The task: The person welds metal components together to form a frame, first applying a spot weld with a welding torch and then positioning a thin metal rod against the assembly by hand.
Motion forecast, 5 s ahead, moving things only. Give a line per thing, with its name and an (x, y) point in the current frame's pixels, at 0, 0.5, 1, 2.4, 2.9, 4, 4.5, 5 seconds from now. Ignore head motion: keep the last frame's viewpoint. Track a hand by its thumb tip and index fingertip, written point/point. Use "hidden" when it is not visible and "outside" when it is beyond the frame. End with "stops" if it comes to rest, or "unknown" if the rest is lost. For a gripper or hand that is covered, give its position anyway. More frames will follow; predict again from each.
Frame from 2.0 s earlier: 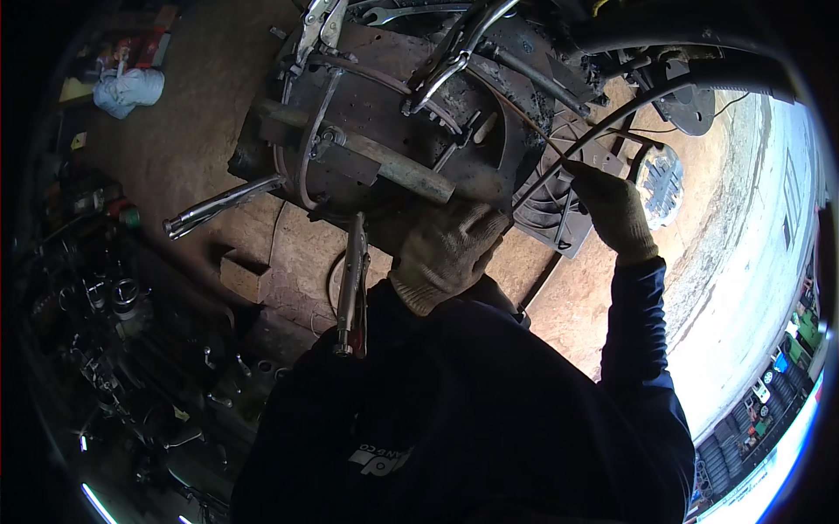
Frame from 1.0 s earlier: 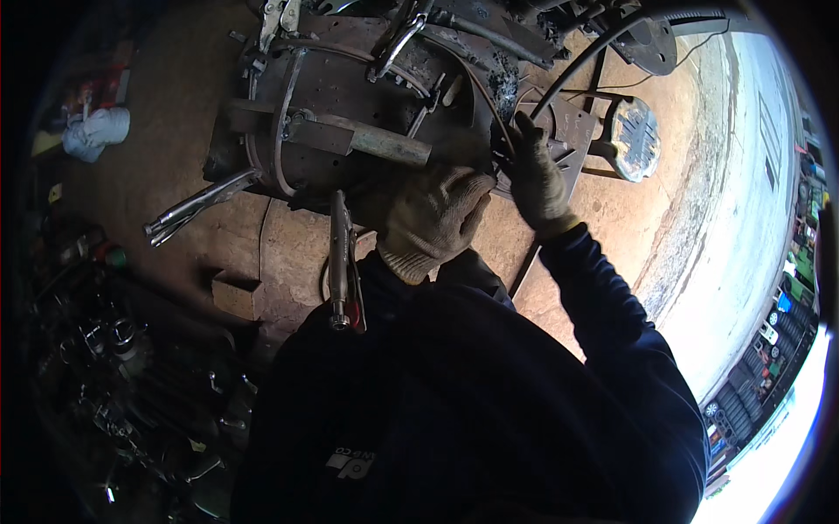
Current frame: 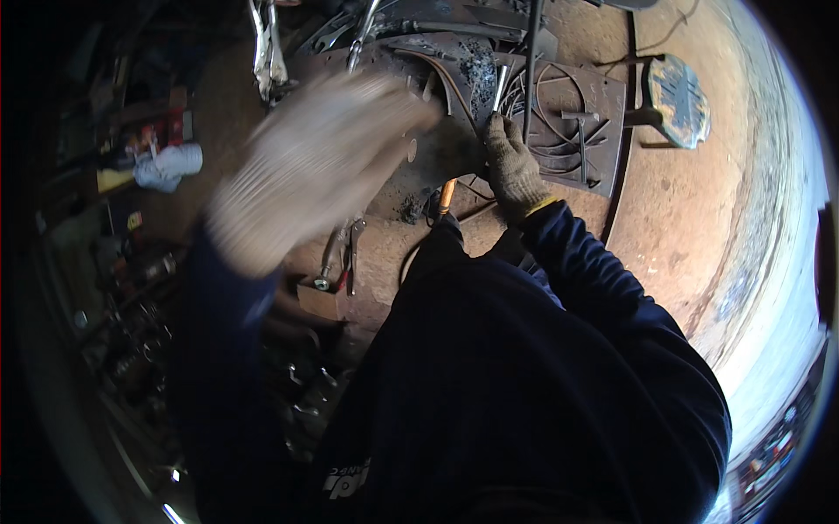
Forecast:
thin curved metal rod: (450, 83) (457, 122) (456, 120) (459, 119) (469, 108) (343, 107) (264, 132) (303, 148)
left hand: (391, 157)/(416, 126) (442, 107)/(454, 99) (446, 102)/(452, 101) (443, 104)/(450, 99) (448, 99)/(477, 83) (245, 188)/(252, 164) (269, 152)/(265, 146) (302, 134)/(301, 132)
right hand: (486, 121)/(486, 122) (508, 144)/(506, 142) (501, 156)/(496, 160) (513, 152)/(496, 143) (481, 156)/(500, 153) (452, 103)/outside (382, 151)/(390, 90) (301, 354)/(305, 315)

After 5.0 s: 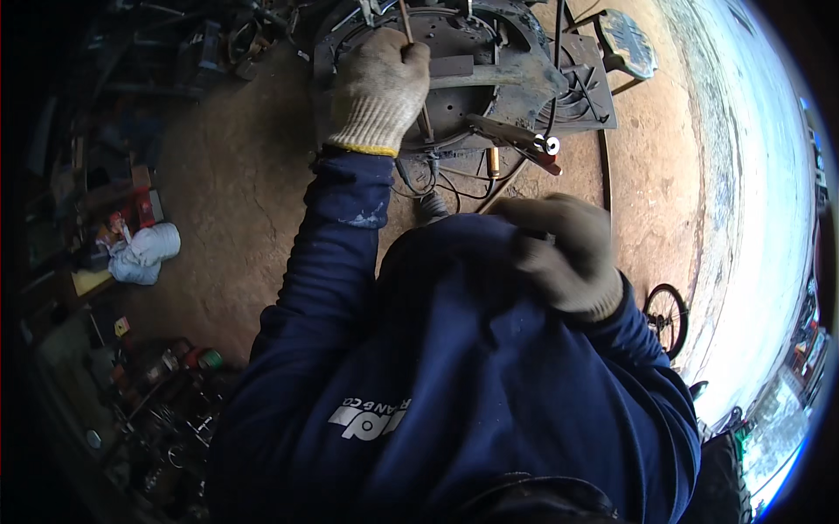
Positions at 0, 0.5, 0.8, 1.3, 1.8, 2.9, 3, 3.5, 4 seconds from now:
thin curved metal rod: (414, 65) (398, 73) (410, 53) (413, 57) (413, 68) (414, 56) (418, 59) (414, 51) (414, 47)
left hand: (424, 45)/(406, 54) (418, 49)/(392, 59) (412, 50)/(411, 32) (410, 84)/(431, 91) (409, 86)/(430, 92) (407, 82)/(445, 82) (403, 57)/(447, 50) (405, 79)/(430, 72) (404, 76)/(417, 60)
right hand: (522, 248)/(511, 194) (409, 144)/(413, 140) (420, 140)/(422, 138) (431, 145)/(433, 135) (458, 187)/(487, 175) (430, 147)/(435, 144) stops

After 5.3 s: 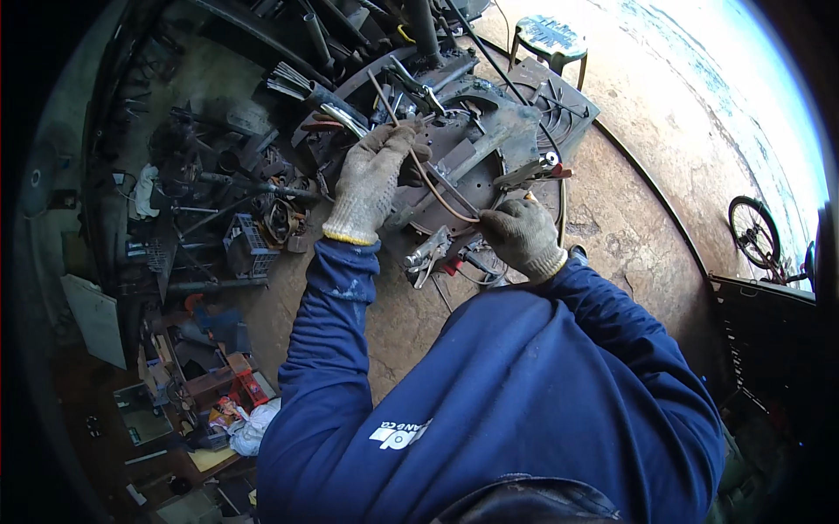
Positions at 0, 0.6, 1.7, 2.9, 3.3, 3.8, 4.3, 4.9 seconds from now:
thin curved metal rod: (414, 159) (421, 168) (431, 168) (437, 175) (433, 171) stops
left hand: (409, 131)/(420, 130) (417, 137)/(413, 151) (427, 140)/(414, 144) (426, 144)/(408, 138) (422, 142)/(394, 132) (437, 204)/(466, 191) stops
right hand: (487, 229)/(487, 219) (481, 228)/(483, 223) (486, 246)/(487, 217) (480, 229)/(489, 215) (480, 227)/(484, 218) (482, 226)/(487, 217) (573, 244)/(569, 248) (482, 228)/(486, 214)

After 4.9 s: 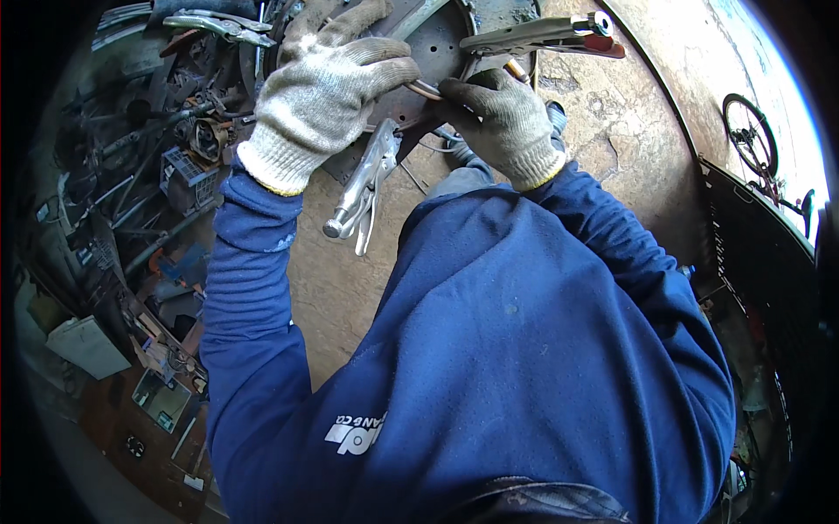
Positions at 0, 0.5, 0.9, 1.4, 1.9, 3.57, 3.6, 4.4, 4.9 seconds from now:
thin curved metal rod: (349, 50) (349, 50) (350, 48) (356, 51) (344, 43) (335, 39) (335, 40) (351, 43) (347, 43)
left hand: (369, 89)/(409, 68) (373, 91)/(412, 69) (367, 84)/(409, 62) (370, 74)/(411, 63) (384, 68)/(401, 35) (391, 86)/(425, 70) (392, 89)/(423, 72) (394, 99)/(423, 74) (385, 92)/(428, 70)
right hand: (444, 109)/(448, 88) (439, 109)/(449, 97) (437, 111)/(445, 95) (498, 122)/(508, 93) (443, 108)/(443, 93) (438, 109)/(446, 93) (438, 112)/(447, 91) (445, 115)/(451, 100) (446, 113)/(449, 103)

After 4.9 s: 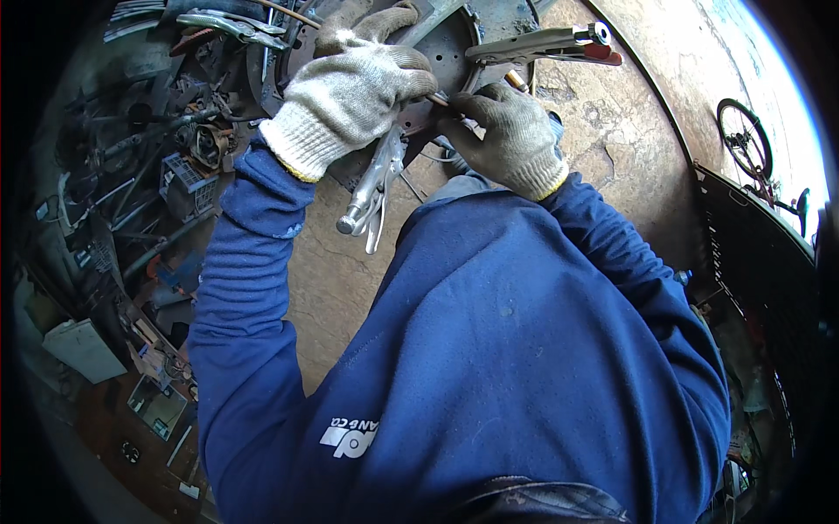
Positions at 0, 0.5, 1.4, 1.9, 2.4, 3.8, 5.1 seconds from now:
thin curved metal rod: (357, 48) (355, 49) (350, 43) (339, 33) (341, 33) (356, 35) (380, 22)
left hand: (392, 98)/(435, 77) (398, 103)/(432, 83) (405, 103)/(429, 89) (400, 99)/(428, 90) (415, 92)/(437, 92) (435, 92)/(462, 72) (435, 78)/(439, 82)
right hand: (451, 119)/(453, 110) (449, 120)/(455, 106) outside outside outside outside outside

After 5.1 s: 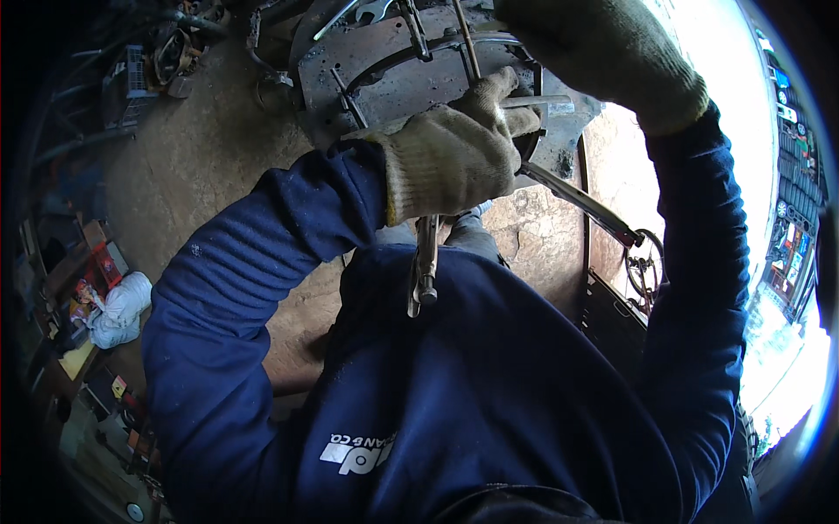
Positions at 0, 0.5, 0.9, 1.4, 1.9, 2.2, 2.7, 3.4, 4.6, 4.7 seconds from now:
thin curved metal rod: (475, 79) (472, 77) (474, 76) (463, 76) (511, 136) (715, 262) (670, 284) (662, 193) (662, 57) (662, 59)
left hand: (483, 159)/(480, 161) (480, 162)/(476, 167) (485, 168)/(488, 182) (479, 168)/(479, 172) (506, 177)/(517, 178) (671, 290)/(689, 300) (669, 307)/(675, 313) (646, 214)/(643, 195) (614, 139)/(604, 131) (614, 149)/(599, 144)
right hand: (528, 21)/(528, 27) (542, 17)/(536, 18) (568, 48)/(572, 43) (596, 48)/(600, 32) (638, 199)/(632, 185) (680, 217)/(688, 201) (661, 279)/(661, 267) (664, 240)/(651, 235) (682, 91)/(672, 94) (682, 87)/(673, 92)

